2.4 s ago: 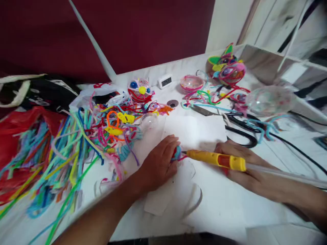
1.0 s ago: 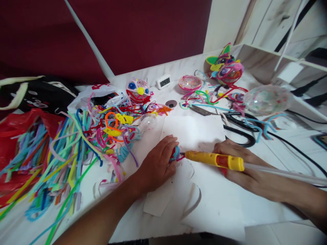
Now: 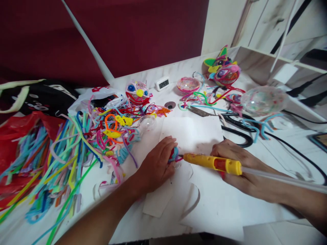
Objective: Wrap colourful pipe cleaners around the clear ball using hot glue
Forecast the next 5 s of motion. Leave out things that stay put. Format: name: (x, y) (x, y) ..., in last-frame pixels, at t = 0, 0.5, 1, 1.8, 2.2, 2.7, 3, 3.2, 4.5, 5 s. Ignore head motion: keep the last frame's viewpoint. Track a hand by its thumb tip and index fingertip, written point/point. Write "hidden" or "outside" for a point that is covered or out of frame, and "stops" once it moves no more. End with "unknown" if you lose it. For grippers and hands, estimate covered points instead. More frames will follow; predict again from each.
yellow hot glue gun: (216, 163) (217, 140) (217, 152) (230, 149) stops
clear ball wrapped in red and blue pipe cleaners: (174, 155) (173, 155) (173, 155) (174, 156) (173, 155) (172, 156) (169, 155) stops
magenta pipe cleaner: (180, 158) (180, 158) (180, 158) (185, 149) (185, 149) (186, 151) (185, 153) (184, 158) (178, 162) (179, 159)
left hand: (171, 162)/(179, 145) (173, 163)/(180, 146) (173, 163)/(179, 147) (173, 164)/(180, 149) (173, 163)/(177, 144) (180, 168)/(175, 149) (176, 170)/(169, 143) (173, 176)/(170, 146) (171, 168)/(171, 143) (170, 166)/(173, 145)
right hand: (218, 168)/(220, 172) (222, 147)/(216, 138) (200, 165)/(193, 156) (183, 150)/(180, 153) (183, 150)/(181, 153) (181, 152)/(181, 153) (181, 155)/(182, 155) (181, 158)/(182, 161) stops

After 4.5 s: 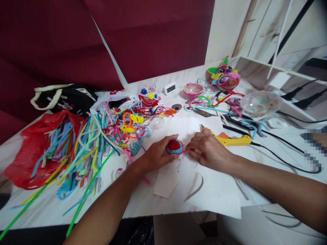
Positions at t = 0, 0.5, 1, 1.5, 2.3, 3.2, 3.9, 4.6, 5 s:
yellow hot glue gun: (229, 142) (229, 142) (229, 142) (229, 142) (229, 142) (229, 142) (229, 142) (212, 143) (213, 142)
left hand: (178, 157)/(179, 136) (177, 156)/(180, 138) (177, 156)/(181, 140) (180, 163)/(180, 143) stops
right hand: (187, 150)/(186, 154) (186, 149)/(186, 154) (186, 148)/(185, 151) (187, 149)/(185, 151) (184, 150)/(185, 152) (185, 150)/(185, 151) (188, 147)/(188, 150) (224, 147)/(209, 141) (225, 144)/(216, 139)

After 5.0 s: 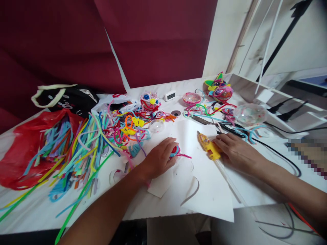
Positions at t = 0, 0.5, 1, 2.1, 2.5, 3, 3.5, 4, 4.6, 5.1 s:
yellow hot glue gun: (209, 147) (215, 149) (209, 158) (205, 161) (206, 159) (206, 158) (204, 160) (206, 157) (207, 155) (206, 160)
right hand: (220, 150)/(212, 144) (216, 156)/(207, 153) (210, 162)/(202, 160) (208, 165)/(206, 163) (209, 163)/(208, 163) (208, 162)/(208, 162) (206, 164)/(207, 165) (207, 162)/(209, 162) (206, 160)/(211, 161) (206, 164)/(207, 165)

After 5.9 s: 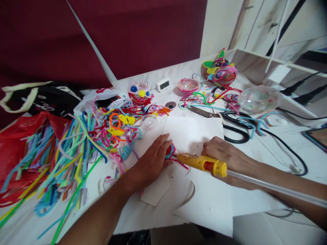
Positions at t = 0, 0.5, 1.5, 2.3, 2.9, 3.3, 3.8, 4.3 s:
yellow hot glue gun: (204, 163) (207, 161) (224, 145) stops
magenta pipe cleaner: (179, 162) (179, 162) (179, 162) (176, 152) (175, 150) (174, 150) (174, 151) (173, 156)
left hand: (172, 160)/(174, 143) (172, 161)/(174, 142) (172, 160)/(174, 143) (172, 159)/(173, 144) (171, 160)/(174, 141) (174, 168)/(171, 142) (170, 169)/(166, 140) (166, 171)/(169, 144)
right hand: (207, 167)/(207, 167) (208, 162)/(209, 163) (183, 168)/(184, 162) (180, 149)/(180, 153) (179, 148)/(178, 151) (176, 149)/(172, 147) (176, 152)/(175, 152) (173, 161)/(174, 156)

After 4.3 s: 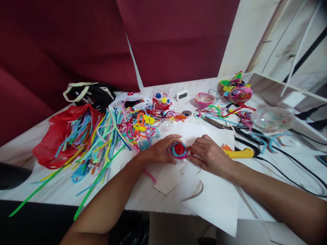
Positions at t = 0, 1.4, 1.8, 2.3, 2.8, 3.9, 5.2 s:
yellow hot glue gun: (234, 154) (234, 154) (234, 154) (234, 154) hidden (224, 152) (223, 158)
left hand: (179, 165)/(184, 143) (184, 156)/(187, 145) (183, 156)/(187, 145) (182, 157)/(187, 146) (182, 156)/(187, 145) (183, 154)/(187, 139) (186, 151)/(187, 137)
right hand: (187, 157)/(187, 154) (186, 151)/(188, 152) (187, 150)/(187, 152) (189, 150)/(187, 152) (208, 150)/(201, 149) (232, 158)/(222, 148) (225, 165)/(208, 163)

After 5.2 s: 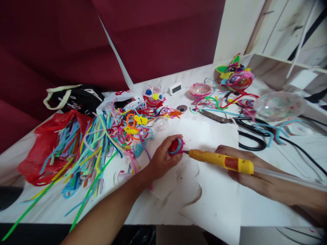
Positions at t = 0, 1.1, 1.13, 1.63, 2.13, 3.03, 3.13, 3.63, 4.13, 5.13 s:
yellow hot glue gun: (224, 161) (223, 162) (223, 162) (223, 163) (229, 161) (240, 157) stops
clear ball wrapped in red and blue pipe cleaners: (176, 147) (177, 148) (177, 148) (176, 149) (178, 150) (184, 155) (184, 156) (184, 157) (184, 156) (182, 155)
left hand: (182, 154)/(182, 137) (184, 156)/(183, 138) (183, 156)/(183, 138) (182, 157)/(182, 138) (179, 158)/(182, 139) (186, 164)/(188, 141) (186, 165)/(188, 140) (187, 165)/(187, 139) (186, 165)/(188, 140) (184, 166)/(187, 140)
right hand: (227, 169)/(207, 168) (227, 170)/(225, 173) (227, 169)/(225, 173) (225, 168)/(223, 170) unknown

